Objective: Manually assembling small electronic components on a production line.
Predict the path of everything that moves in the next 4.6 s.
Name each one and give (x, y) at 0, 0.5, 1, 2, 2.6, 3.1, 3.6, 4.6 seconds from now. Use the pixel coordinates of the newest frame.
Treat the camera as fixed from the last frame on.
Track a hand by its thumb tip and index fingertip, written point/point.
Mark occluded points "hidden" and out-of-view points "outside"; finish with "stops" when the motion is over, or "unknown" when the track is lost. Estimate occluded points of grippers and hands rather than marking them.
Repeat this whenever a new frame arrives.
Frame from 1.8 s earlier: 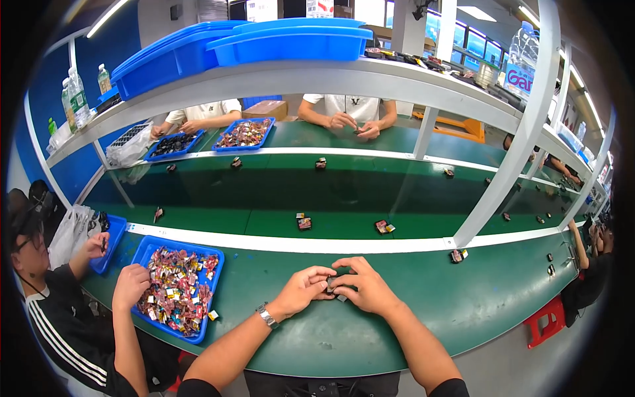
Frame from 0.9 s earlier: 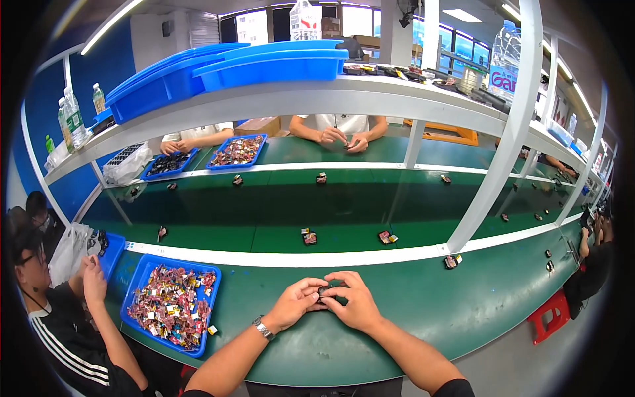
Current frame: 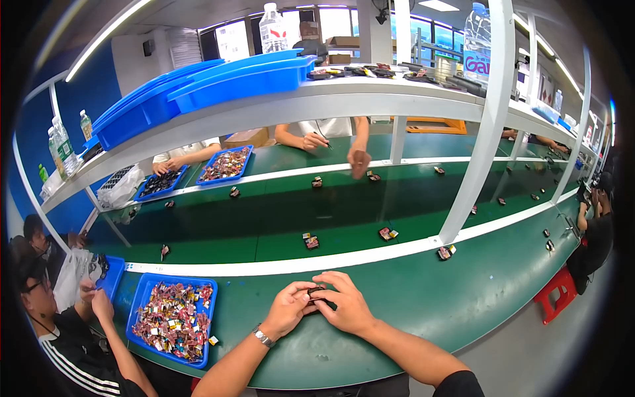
small black housing with circuit board: (316, 295) (315, 293) (320, 295) (322, 299) (321, 298) (320, 239) (355, 235) (355, 235)
small black housing with circuit board: (311, 241) (311, 241) (311, 241) (311, 241) (311, 241) (311, 241) (338, 235) (288, 286)
left hand: (308, 295)/(314, 286) (307, 293)/(313, 283) (311, 293)/(316, 283) (313, 295)/(320, 286) (308, 291)/(314, 282) (300, 285)/(301, 272) (304, 289)/(309, 281) (309, 293)/(318, 283)
right hand: (319, 303)/(315, 294) (319, 304)/(312, 293) (324, 298)/(320, 293) (324, 297)/(320, 291) (314, 298)/(314, 287) (309, 247)/(314, 232) (355, 242)/(371, 227) (325, 301)/(320, 292)

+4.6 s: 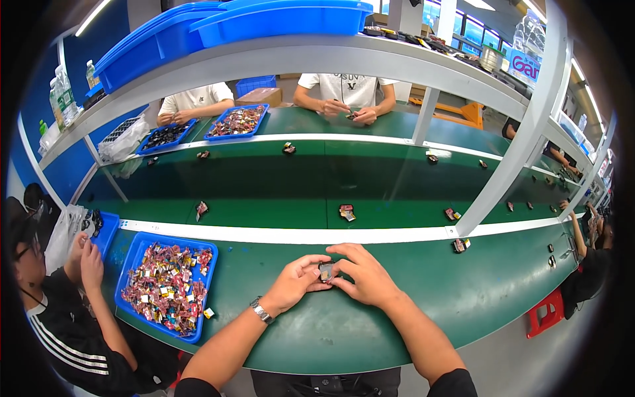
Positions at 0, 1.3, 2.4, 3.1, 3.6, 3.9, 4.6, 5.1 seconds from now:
small black housing with circuit board: (326, 272) (333, 271) (338, 269) (340, 266) (346, 271) (336, 270) (326, 269) (325, 271)
left hand: (318, 270)/(328, 259) (317, 271)/(327, 261) (312, 269)/(320, 260) (304, 267)/(307, 258) (317, 271)/(325, 260) stops
right hand: (335, 280)/(332, 269) (326, 279)/(324, 272) (321, 277)/(320, 270) (312, 277)/(308, 270) (329, 281)/(325, 271) (325, 282)/(321, 271) (330, 275)/(327, 267) (333, 277)/(330, 269)

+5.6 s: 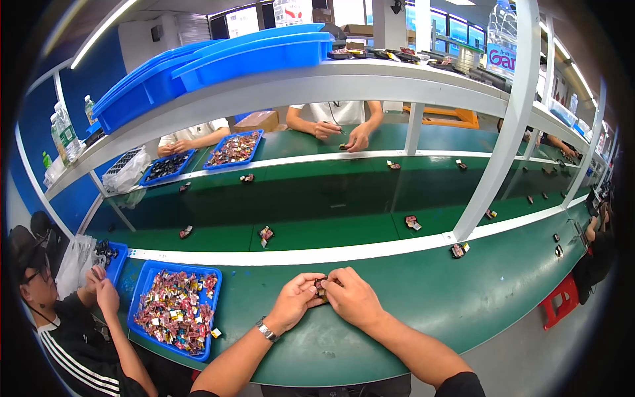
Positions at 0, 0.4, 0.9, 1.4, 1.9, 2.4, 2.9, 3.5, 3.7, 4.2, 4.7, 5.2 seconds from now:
small black housing with circuit board: (320, 288) (322, 292) (329, 275) (367, 247) (400, 219) stops
small black housing with circuit board: (266, 235) (266, 235) (266, 235) (266, 235) (282, 230) (297, 293) (308, 285) (311, 284) (313, 283) (316, 284) stops
right hand: (329, 291)/(327, 286) (327, 289)/(325, 278) (338, 268)/(337, 259) (360, 222)/(362, 211) (292, 236)/(304, 216) (329, 300)/(326, 268) (328, 292)/(322, 275) (331, 298)/(326, 291) (328, 296)/(324, 290) (324, 293)/(325, 291) (322, 296)/(321, 292) (319, 294)/(318, 289)

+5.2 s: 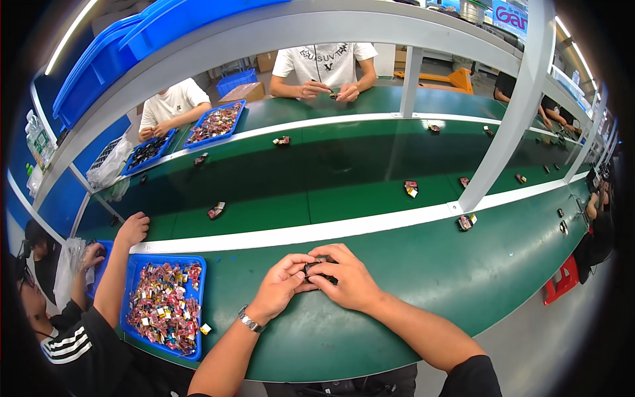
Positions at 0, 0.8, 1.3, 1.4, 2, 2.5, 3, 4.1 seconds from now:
left hand: (305, 272)/(313, 259) (302, 270)/(307, 256) (302, 272)/(309, 259) (302, 272)/(309, 259) (304, 266)/(310, 253) (305, 265)/(311, 253) (306, 268)/(315, 255) (287, 256)/(297, 255)
right hand: (315, 278)/(313, 273) (314, 279)/(308, 269) (317, 278)/(312, 270) (317, 279)/(310, 269) (319, 270)/(316, 262) (323, 271)/(315, 263) (324, 269)/(318, 264) (316, 206)/(311, 189)

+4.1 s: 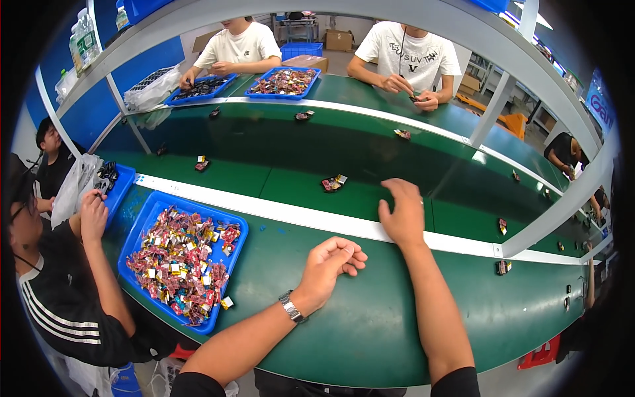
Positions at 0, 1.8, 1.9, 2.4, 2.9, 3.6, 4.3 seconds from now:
small black housing with circuit board: (333, 183) (383, 271) (380, 272) (382, 274) (382, 272) (386, 275) (388, 273)
right hand: (382, 204)/(384, 185) (378, 274)/(379, 266) (379, 275)/(380, 268) (382, 277)/(383, 272) (380, 275)/(380, 270) (375, 283)/(378, 277) (372, 280)/(373, 272)

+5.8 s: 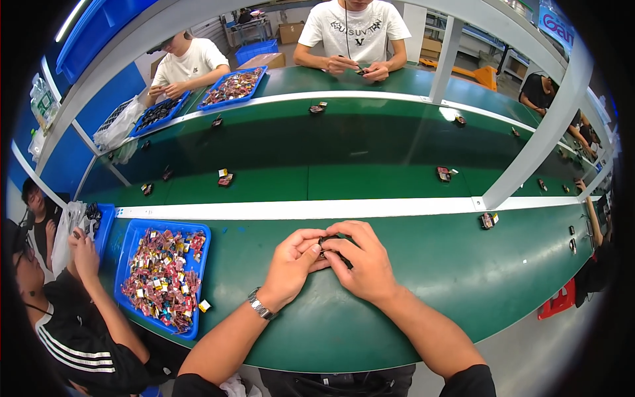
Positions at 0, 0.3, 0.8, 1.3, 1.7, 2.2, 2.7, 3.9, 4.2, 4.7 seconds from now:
small black housing with circuit board: (326, 248) (329, 247) (329, 245) (328, 248) (330, 245) (367, 179) (390, 173) stops
small black housing with circuit board: (225, 179) (225, 179) (225, 179) (225, 179) (225, 179) (225, 179) (225, 179) (327, 260) (324, 252) (329, 249)
left hand: (317, 245)/(325, 234) (319, 246)/(324, 234) (319, 246)/(325, 234) (318, 247)/(324, 236) (319, 247)/(325, 234) (327, 247)/(333, 232) (308, 237)/(314, 241) (323, 254)/(333, 236) stops
right hand: (333, 254)/(328, 244) (336, 252)/(332, 245) (335, 251)/(330, 242) (335, 250)/(331, 243) (332, 253)/(330, 243) (354, 186)/(358, 171) (269, 193)/(278, 161) (345, 251)/(342, 235) (342, 257)/(340, 250) (342, 262)/(344, 257)

